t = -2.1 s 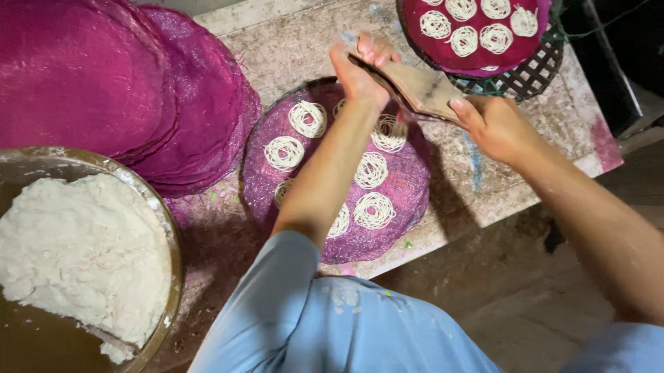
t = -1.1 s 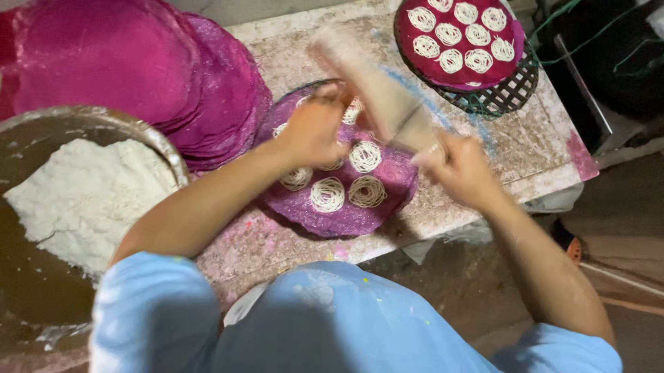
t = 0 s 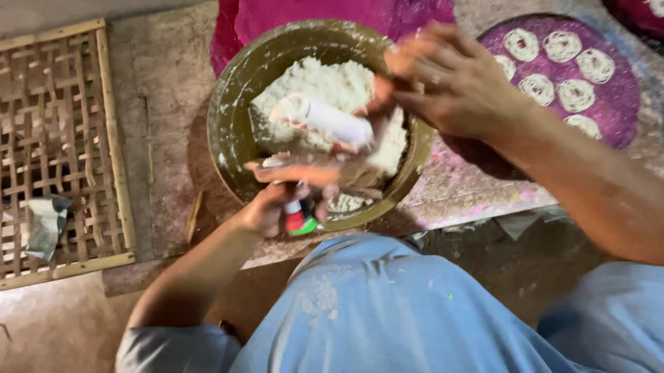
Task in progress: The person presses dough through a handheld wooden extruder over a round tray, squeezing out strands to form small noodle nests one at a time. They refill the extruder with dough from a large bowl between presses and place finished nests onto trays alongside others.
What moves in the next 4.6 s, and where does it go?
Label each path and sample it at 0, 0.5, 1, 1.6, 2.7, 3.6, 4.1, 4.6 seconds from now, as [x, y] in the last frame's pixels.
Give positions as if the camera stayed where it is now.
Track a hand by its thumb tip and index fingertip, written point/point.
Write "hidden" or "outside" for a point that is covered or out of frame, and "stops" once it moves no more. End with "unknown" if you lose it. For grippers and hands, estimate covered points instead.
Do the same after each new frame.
wooden noodle extruder: [322, 150] [244, 139] [245, 136] [262, 132] [258, 101] [291, 131] [300, 138] [291, 130]
flat dough spatula: [358, 191] [309, 181] [317, 165] [381, 188] [328, 139] [323, 142] [352, 137] [357, 141]
left hand: [285, 195]/[301, 187] [268, 150]/[244, 127] [270, 148]/[257, 132] [279, 140]/[262, 116] [279, 124]/[261, 85] [295, 158]/[298, 137] [293, 135]/[307, 124] [298, 145]/[296, 115]
right hand: [398, 97]/[384, 89] [330, 195]/[331, 177] [344, 177]/[334, 171] [416, 188]/[399, 182] [351, 159]/[337, 136] [356, 148]/[348, 135] [332, 157]/[321, 142] [346, 157]/[339, 144]

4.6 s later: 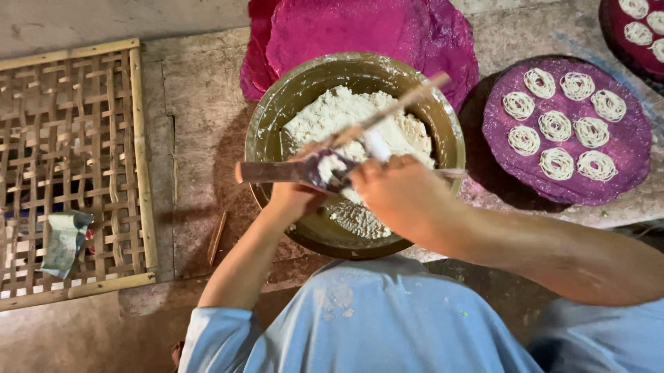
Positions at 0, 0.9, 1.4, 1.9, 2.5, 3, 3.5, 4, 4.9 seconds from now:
wooden noodle extruder: [332, 157] [259, 105] [475, 183] [610, 206] outside outside outside outside outside
round tray with purple mesh: [565, 131] [565, 131] [565, 131] [565, 131] [530, 136] [531, 131] [559, 124] stops
flat dough spatula: [399, 172] [355, 187] [359, 198] [363, 210] stops
left hand: [338, 172]/[338, 143] [284, 129]/[267, 106] [431, 228]/[434, 198] [592, 233]/[589, 200] [492, 171]/[469, 151] [500, 93]/[490, 73] [616, 73]/[640, 76] [597, 76]/[615, 84] [601, 142]/[593, 128]
right hand: [390, 187]/[383, 175] [381, 205]/[362, 183] [566, 145]/[516, 129] [653, 229]/outside outside outside outside outside outside

